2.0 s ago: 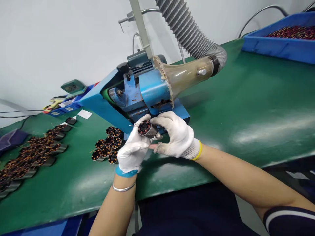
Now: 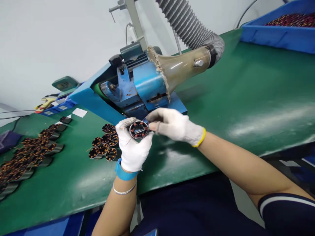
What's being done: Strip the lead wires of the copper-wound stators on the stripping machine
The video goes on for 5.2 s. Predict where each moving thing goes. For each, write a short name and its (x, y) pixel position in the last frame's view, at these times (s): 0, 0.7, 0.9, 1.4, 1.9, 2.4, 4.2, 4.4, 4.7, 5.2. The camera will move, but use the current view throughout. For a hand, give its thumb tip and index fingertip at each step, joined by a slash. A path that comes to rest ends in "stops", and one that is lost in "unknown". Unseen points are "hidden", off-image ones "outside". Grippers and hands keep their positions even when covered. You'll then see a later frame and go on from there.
copper-wound stator: (139, 130) (151, 131) (150, 132) (154, 116) (155, 107) (156, 106) hidden hidden hidden hidden
copper-wound stator: (94, 153) (94, 153) (94, 153) (94, 153) (94, 153) (94, 153) (78, 171) (98, 170) (143, 126) (157, 105)
left hand: (152, 130)/(135, 121) (164, 129)/(147, 124) (164, 129)/(147, 124) (166, 117)/(152, 108) (162, 109)/(152, 104) (164, 106)/(155, 103) (98, 161)/(83, 159) (121, 158)/(96, 151) (157, 129)/(139, 116) (163, 108)/(151, 102)
right hand: (150, 120)/(151, 118) (155, 110)/(158, 112) (162, 103)/(163, 108) (154, 114)/(152, 108) (156, 104)/(154, 102) (161, 102)/(158, 100) (143, 161)/(141, 158) (138, 170)/(135, 152) (145, 131)/(146, 119) (153, 109)/(152, 104)

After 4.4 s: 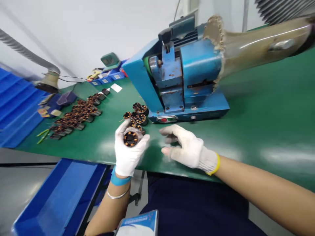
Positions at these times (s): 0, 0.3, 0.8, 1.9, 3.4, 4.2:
copper-wound stator: (131, 138) (173, 113) (189, 95) (177, 111) (180, 112) (175, 116)
left hand: (147, 135)/(129, 123) (191, 118)/(175, 101) (205, 98)/(192, 89) (170, 120)/(183, 99) (195, 124)/(178, 105) (189, 129)/(177, 106)
right hand: (162, 151)/(161, 135) (180, 117)/(181, 106) (195, 96)/(193, 91) (178, 122)/(181, 100) (209, 95)/(204, 97) (209, 94)/(205, 103)

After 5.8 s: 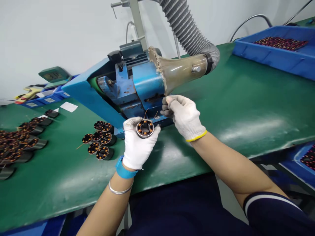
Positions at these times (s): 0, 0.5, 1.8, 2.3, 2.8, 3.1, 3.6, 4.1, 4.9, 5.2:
copper-wound stator: (145, 128) (146, 115) (139, 128) (138, 126) (136, 127) (138, 127) (139, 129) (145, 121) (150, 114) (156, 109)
left hand: (160, 128)/(140, 119) (162, 116)/(150, 105) (157, 127)/(142, 117) (148, 129)/(139, 116) (148, 126)/(136, 115) (151, 126)/(138, 116) (150, 129)/(141, 119) (151, 122)/(142, 110) (156, 116)/(148, 104) (160, 114)/(151, 102)
right hand: (166, 100)/(164, 103) (159, 106)/(152, 105) (154, 116)/(146, 118) (150, 129)/(140, 113) (147, 130)/(140, 110) (152, 123)/(144, 110) (153, 116)/(155, 120) (140, 128)/(143, 111) (149, 112)/(150, 104) (151, 111)/(153, 103)

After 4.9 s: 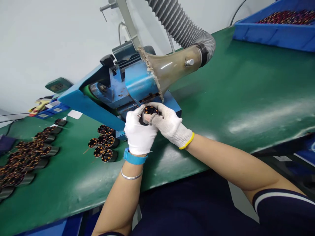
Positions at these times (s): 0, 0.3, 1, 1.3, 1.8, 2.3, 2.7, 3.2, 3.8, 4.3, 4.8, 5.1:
copper-wound stator: (150, 113) (155, 108) (42, 165) stops
copper-wound stator: (109, 155) (109, 155) (109, 155) (108, 158) (125, 147) (144, 114) (147, 107) (147, 105) (146, 105) (149, 104) (144, 121) (137, 129)
left hand: (153, 115)/(143, 104) (156, 113)/(145, 102) (83, 180)/(50, 191) (116, 163)/(109, 158) (136, 146)/(127, 145) (151, 120)/(138, 106) (153, 112)/(140, 102) (154, 110)/(142, 99) (154, 110)/(143, 103) (157, 109)/(144, 100) (156, 124)/(140, 114) (151, 127)/(134, 122)
right hand: (143, 113)/(145, 104) (145, 112)/(148, 103) (135, 155)/(134, 142) (138, 152)/(136, 144) (129, 158)/(128, 139) (139, 120)/(142, 109) (143, 108)/(144, 109) (147, 102)/(145, 107) (142, 107)/(147, 107) (146, 103)/(148, 107) (140, 128)/(143, 112) (141, 132)/(133, 119)

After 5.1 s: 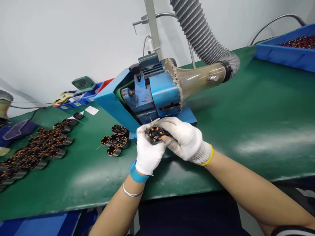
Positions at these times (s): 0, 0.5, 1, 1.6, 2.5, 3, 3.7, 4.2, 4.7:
copper-wound stator: (156, 134) (156, 134) (160, 135) (162, 128) (165, 117) (163, 130) (157, 132) (158, 136) (156, 135)
left hand: (169, 134)/(153, 127) (163, 135)/(150, 126) (165, 136)/(155, 127) (166, 136)/(155, 118) (173, 121)/(161, 112) (175, 135)/(160, 122) (154, 143)/(160, 120) (159, 146)/(161, 123) (166, 141)/(157, 124)
right hand: (161, 139)/(154, 125) (165, 132)/(170, 138) (166, 124)/(166, 124) (157, 134)/(158, 118) (169, 113)/(165, 110) (157, 139)/(159, 121) (157, 144)/(155, 121) (163, 141)/(155, 122) (164, 131)/(167, 130)

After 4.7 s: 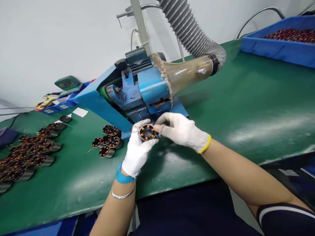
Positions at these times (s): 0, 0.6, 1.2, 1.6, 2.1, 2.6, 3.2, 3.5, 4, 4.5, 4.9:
copper-wound stator: (147, 132) (155, 125) (159, 114) (157, 113) (156, 112) (148, 130) (148, 134) (151, 131) (153, 124) (161, 113) (159, 113)
left hand: (158, 138)/(148, 122) (160, 129)/(149, 117) (163, 117)/(154, 107) (163, 115)/(154, 107) (164, 114)/(154, 105) (160, 132)/(146, 123) (158, 141)/(150, 124) (159, 135)/(148, 119) (162, 126)/(147, 116) (168, 116)/(152, 106) (166, 116)/(153, 107)
right hand: (155, 127)/(158, 127) (147, 133)/(149, 115) (155, 111)/(156, 107) (155, 110)/(155, 106) (157, 109)/(156, 106) (146, 147)/(149, 121) (162, 117)/(156, 119) (156, 121)/(154, 121) (149, 147)/(148, 116) (152, 117)/(156, 106) (152, 116)/(155, 107)

